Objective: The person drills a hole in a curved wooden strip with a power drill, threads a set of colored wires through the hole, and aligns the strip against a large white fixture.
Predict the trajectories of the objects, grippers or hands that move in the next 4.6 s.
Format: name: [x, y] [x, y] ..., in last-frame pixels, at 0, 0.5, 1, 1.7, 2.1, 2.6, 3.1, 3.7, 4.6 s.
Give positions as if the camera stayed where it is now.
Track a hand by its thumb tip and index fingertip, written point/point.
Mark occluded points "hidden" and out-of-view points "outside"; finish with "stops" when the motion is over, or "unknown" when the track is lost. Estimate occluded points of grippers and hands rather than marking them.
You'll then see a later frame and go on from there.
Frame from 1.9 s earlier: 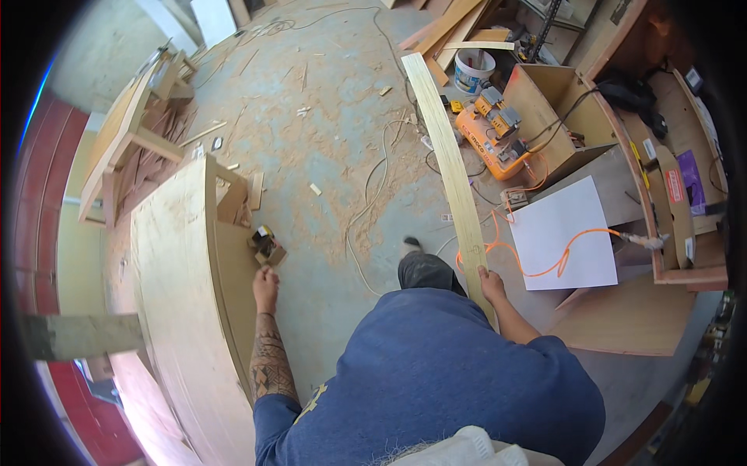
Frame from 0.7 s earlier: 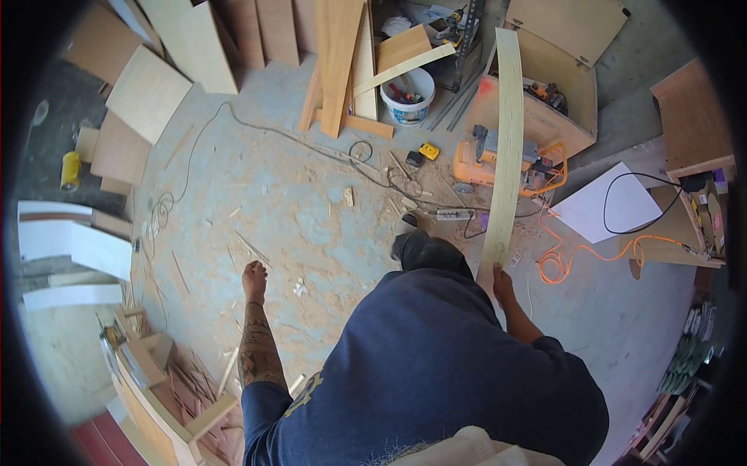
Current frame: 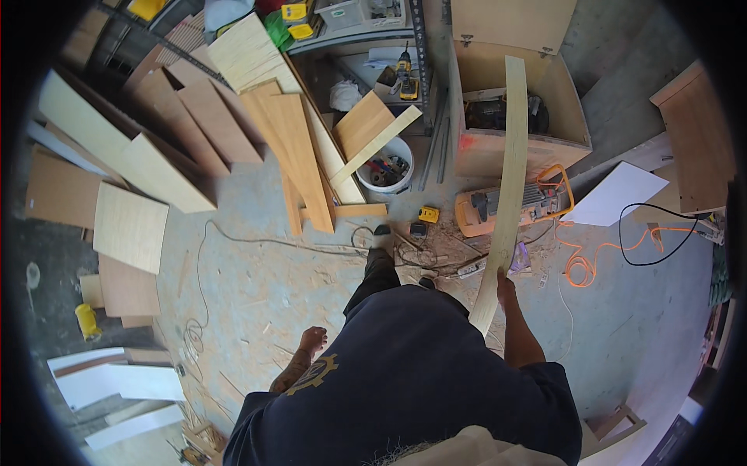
long thin wooden strip: [508, 221] [485, 211] [462, 184] [465, 186] [459, 188] [448, 268] [441, 410] [422, 454] outside
yellow and black cordless drill: [407, 78] [407, 78] [402, 80] [388, 71] [360, 90] [366, 139] [431, 221] [479, 366] outside
left hand: [329, 330]/[330, 329] [356, 164]/[356, 166] [412, 99]/[405, 88] [387, 65]/[386, 67] [360, 94]/[358, 94] [373, 137]/[375, 138] [432, 227]/[422, 223] [478, 360]/[475, 355] outside
right hand: [500, 267]/[498, 281] [478, 248]/[479, 264] [465, 200]/[465, 218] [458, 211]/[455, 228] [455, 208]/[452, 224] [444, 281]/[435, 296] [418, 421]/[410, 420] [403, 455]/[393, 448] outside/[387, 463]

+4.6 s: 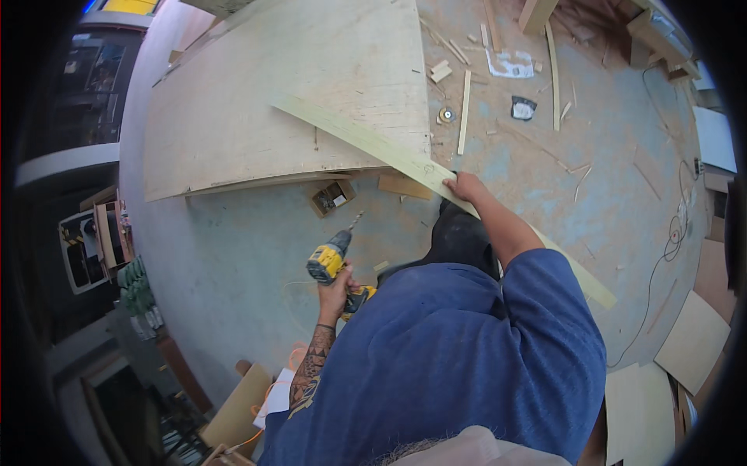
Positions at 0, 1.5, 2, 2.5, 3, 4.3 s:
yellow and black cordless drill: [337, 270] [394, 190] [400, 188] [390, 185] [383, 180] [388, 183]
left hand: [348, 269]/[348, 264] [408, 185]/[398, 192] [409, 187]/[401, 189] [403, 184]/[398, 187] [397, 180]/[396, 182] [403, 183]/[397, 189]
right hand: [441, 181]/[455, 181] [427, 170]/[438, 176] unknown

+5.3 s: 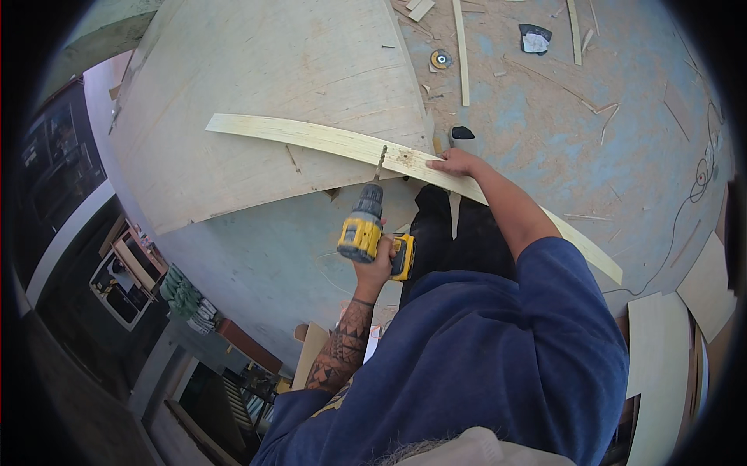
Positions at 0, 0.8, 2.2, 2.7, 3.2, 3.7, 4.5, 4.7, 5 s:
yellow and black cordless drill: [370, 236] [386, 225] [385, 212] [387, 206] [381, 209] [388, 213] [388, 215] [385, 212] [390, 207]
left hand: [387, 238]/[384, 225] [402, 225]/[399, 215] [400, 214]/[398, 212] [401, 205]/[400, 205] [395, 211]/[392, 208] [400, 213]/[395, 210] [400, 215]/[393, 208] [398, 213]/[391, 206] [403, 208]/[399, 205]
right hand: [426, 167]/[439, 165] [434, 149]/[442, 173] [430, 142]/[440, 170] [432, 147]/[441, 172] [428, 160]/[440, 173] stops

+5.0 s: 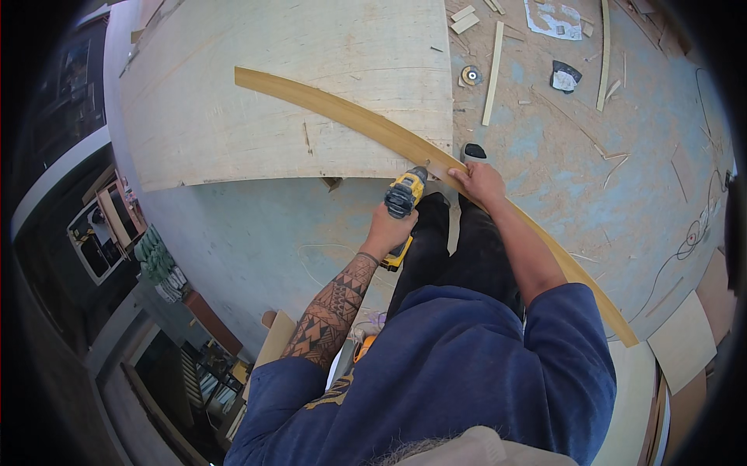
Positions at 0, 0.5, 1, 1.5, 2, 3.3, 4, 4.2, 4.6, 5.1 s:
long thin wooden strip: [430, 157] [428, 159] [427, 160] [428, 151] [422, 152] [370, 297] [388, 344] [406, 370] [422, 390] [435, 377]
yellow and black cordless drill: [402, 207] [397, 213] [388, 207] [392, 225] [423, 303] [505, 356] [463, 396] [450, 396] [435, 371] [428, 358]
left hand: [414, 211]/[410, 207] [414, 216]/[408, 211] [402, 211]/[397, 203] [403, 238]/[393, 229] [422, 317]/[419, 314] [485, 404]/[484, 393] [451, 424]/[450, 420] [441, 423]/[440, 420] [445, 405]/[444, 402] [470, 381]/[471, 376]
right hand: [450, 171]/[467, 175] [447, 169]/[465, 176] [447, 169]/[468, 178] [449, 161]/[468, 166] [461, 164]/[477, 157] [381, 306]/[389, 281] [398, 353]/[405, 335] [418, 379]/[426, 362] [441, 394]/[451, 380] [450, 381]/[463, 366]

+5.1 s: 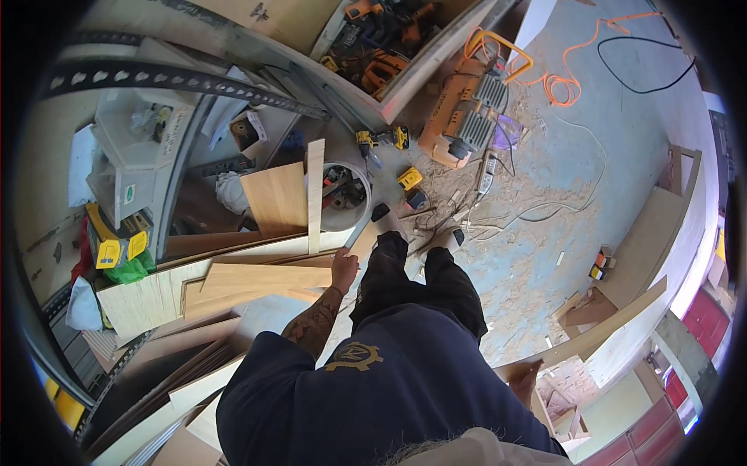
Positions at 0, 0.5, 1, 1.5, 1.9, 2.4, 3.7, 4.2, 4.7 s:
long thin wooden strip: [558, 354] [548, 358] [536, 347] [548, 334] [554, 321] [532, 309] [517, 322] [526, 342] [526, 360]
yellow and black cordless drill: [381, 140] [381, 140] [383, 138] [379, 150] [350, 204] [249, 152] [243, 119] stops
left hand: [355, 254]/[351, 247] [383, 164]/[369, 161] [375, 150]/[369, 150] [377, 162]/[366, 163] [348, 235]/[329, 224] [254, 174]/[239, 174] [317, 215]/[296, 204] [420, 237]/[411, 231] [483, 195]/[470, 193]
right hand: [540, 361]/[525, 356] [530, 371]/[512, 378] [516, 364]/[494, 366] [531, 349]/[505, 352] [538, 334]/[515, 334] [523, 324]/[507, 322] [504, 332]/[491, 332] [521, 348]/[504, 348] [509, 361]/[496, 365]

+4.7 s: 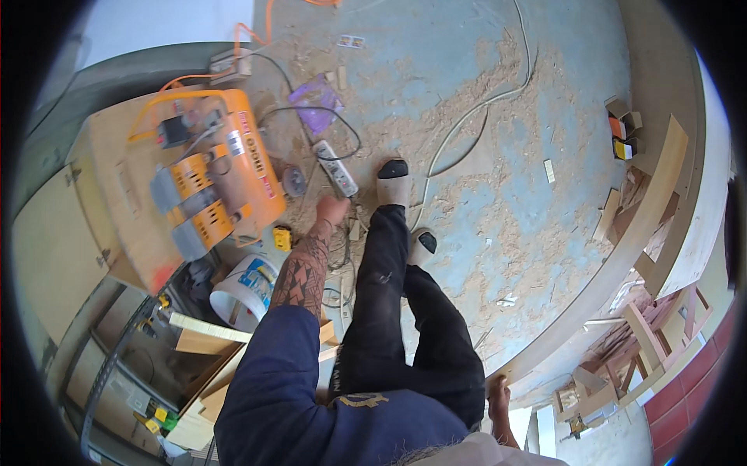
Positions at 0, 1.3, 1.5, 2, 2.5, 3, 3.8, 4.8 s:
long thin wooden strip: [537, 355] [563, 277] [576, 237] [621, 26] hidden hidden hidden hidden
left hand: [341, 198]/[329, 206] [316, 318]/[313, 311] [303, 232]/[303, 235] outside outside unknown
right hand: [504, 371]/[491, 377] [545, 309]/[532, 335] [566, 277]/[548, 300] [636, 50]/[620, 86] unknown

